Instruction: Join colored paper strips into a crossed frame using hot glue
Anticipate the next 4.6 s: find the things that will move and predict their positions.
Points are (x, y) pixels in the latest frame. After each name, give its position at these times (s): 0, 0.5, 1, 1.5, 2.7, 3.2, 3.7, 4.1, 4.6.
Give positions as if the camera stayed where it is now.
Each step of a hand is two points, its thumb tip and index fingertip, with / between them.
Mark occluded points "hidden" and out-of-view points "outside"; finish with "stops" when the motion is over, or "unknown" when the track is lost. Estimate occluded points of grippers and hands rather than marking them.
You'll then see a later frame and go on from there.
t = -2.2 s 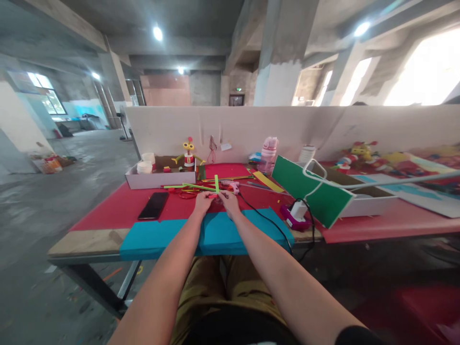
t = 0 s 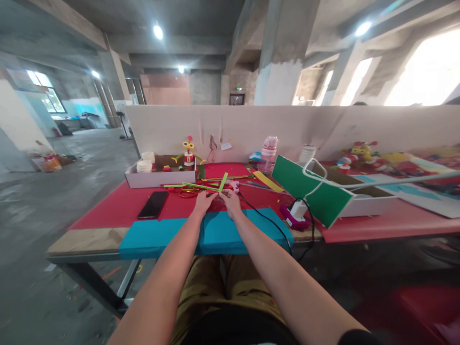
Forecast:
folded lime-green paper strip: (223, 183) (226, 188) (225, 191) (226, 190) (212, 196) (211, 193) (210, 191) (216, 186) (218, 185)

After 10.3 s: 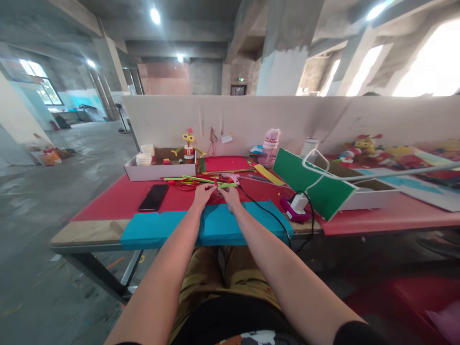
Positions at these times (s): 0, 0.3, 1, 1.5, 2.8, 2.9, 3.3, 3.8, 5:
folded lime-green paper strip: (226, 185) (227, 185) (223, 186) (217, 186) (216, 189) (217, 187) (212, 187) stops

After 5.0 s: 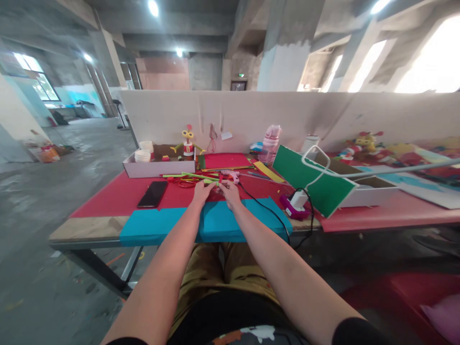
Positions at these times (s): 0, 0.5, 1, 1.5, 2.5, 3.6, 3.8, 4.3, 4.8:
folded lime-green paper strip: (210, 181) (211, 179) (210, 178) (210, 179) (213, 177) (220, 177) (221, 177) (225, 177) (221, 177)

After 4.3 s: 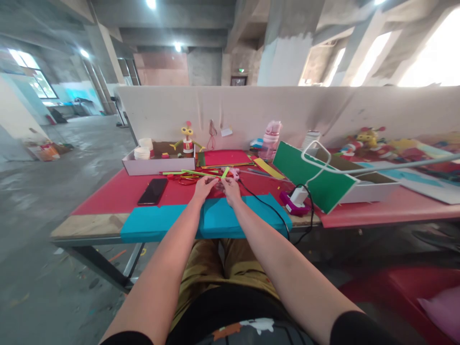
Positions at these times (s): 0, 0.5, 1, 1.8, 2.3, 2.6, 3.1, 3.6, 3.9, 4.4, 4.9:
folded lime-green paper strip: (225, 173) (221, 174) (222, 174) (223, 176) (223, 175) (221, 174) (216, 175) (221, 175) (224, 178) (224, 179) (212, 183)

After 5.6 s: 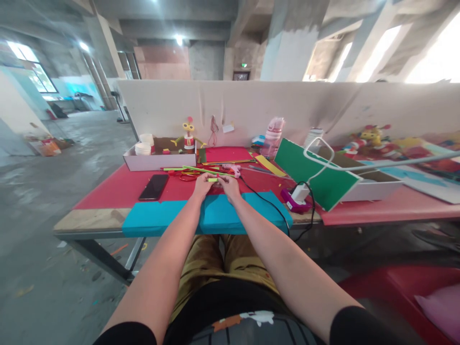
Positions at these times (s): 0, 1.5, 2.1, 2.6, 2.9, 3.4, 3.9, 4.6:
folded lime-green paper strip: (213, 179) (219, 168) (220, 166) (216, 162) stops
left hand: (216, 181)/(215, 177) (219, 165)/(217, 170) (216, 163)/(215, 169) (221, 164)/(220, 168) (220, 165)/(219, 169) stops
right hand: (217, 178)/(218, 177) (221, 164)/(222, 165) (222, 163)/(222, 164) (222, 163)/(222, 165) (220, 164)/(221, 166) (218, 166)/(220, 167) (217, 165)/(219, 164) (221, 163)/(220, 166)

